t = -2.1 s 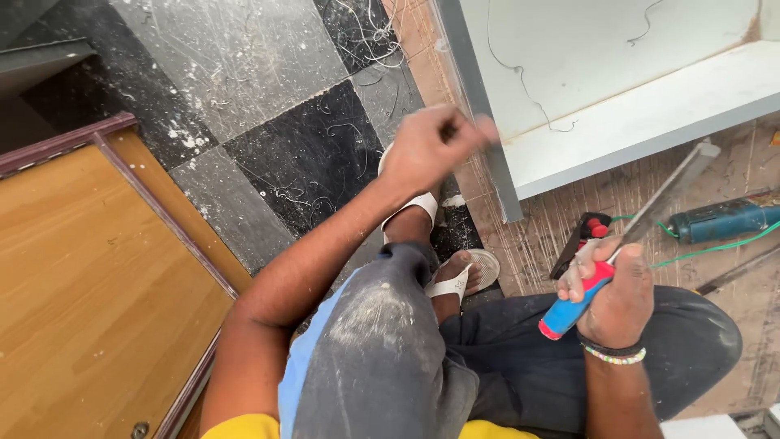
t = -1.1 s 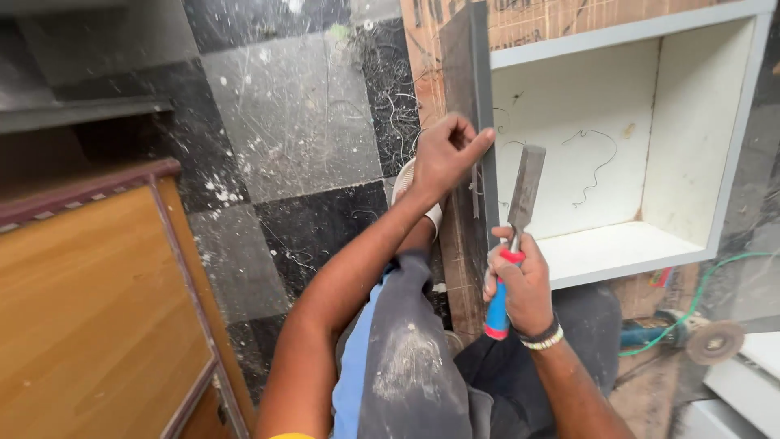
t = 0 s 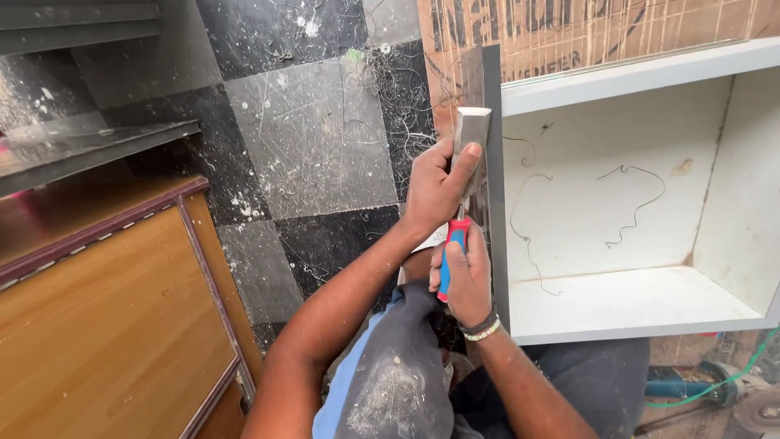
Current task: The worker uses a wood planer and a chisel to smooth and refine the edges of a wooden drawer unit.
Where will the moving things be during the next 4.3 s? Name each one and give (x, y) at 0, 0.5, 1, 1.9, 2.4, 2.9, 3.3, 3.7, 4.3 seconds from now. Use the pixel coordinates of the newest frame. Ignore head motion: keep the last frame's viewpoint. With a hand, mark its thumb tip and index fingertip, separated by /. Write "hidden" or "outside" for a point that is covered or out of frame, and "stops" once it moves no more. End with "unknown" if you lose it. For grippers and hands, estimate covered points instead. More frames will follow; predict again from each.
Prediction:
chisel with red and blue handle: (462, 207) (462, 202) (462, 191) (467, 188) (462, 177) (458, 180) (461, 178) (458, 167) (458, 175)
left hand: (476, 147)/(475, 157) (476, 137)/(469, 145) (477, 121)/(466, 136) (482, 122)/(475, 136) (475, 113)/(464, 128) (472, 114)/(466, 131) (475, 103)/(467, 114) (475, 105)/(458, 128) (475, 100)/(463, 116)
right hand: (452, 242)/(448, 224) (453, 235)/(445, 227) (453, 225)/(445, 220) (456, 219)/(447, 215) (453, 212)/(442, 211) (449, 210)/(439, 209) (452, 210)/(443, 207) (452, 208)/(441, 205) (448, 201)/(438, 202)

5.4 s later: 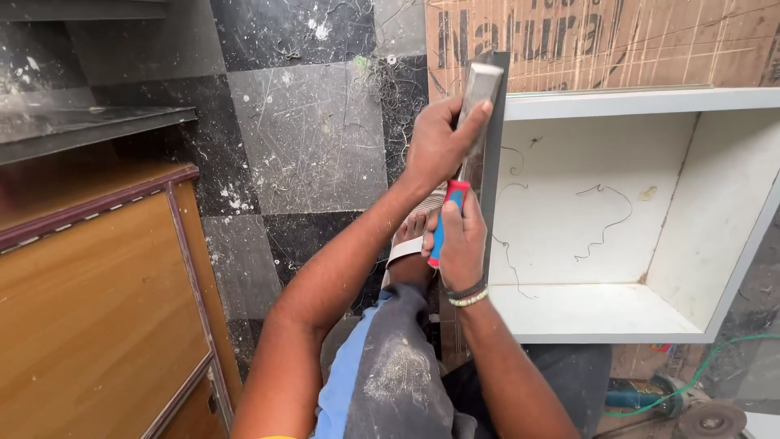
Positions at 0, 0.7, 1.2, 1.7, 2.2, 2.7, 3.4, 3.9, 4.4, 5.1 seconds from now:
chisel with red and blue handle: (461, 168) (609, 240) (598, 287) (580, 306) (547, 350) (568, 425) (514, 421) (517, 392) stops
left hand: (486, 104)/(479, 122) (510, 86)/(502, 57) (493, 94)/(473, 103) (505, 237)/(490, 223) (494, 261)/(515, 252) (490, 275)/(488, 274) (516, 329)/(537, 303) (521, 438)/(559, 408) (514, 432)/(558, 388) (521, 431)/(556, 383)
right hand: (451, 199)/(439, 194) (583, 282)/(569, 259) (578, 323)/(567, 284) (579, 341)/(566, 292) (557, 376)/(543, 333) outside/(550, 404) outside/(522, 414) outside/(494, 397) outside/(493, 403) outside/(496, 404)

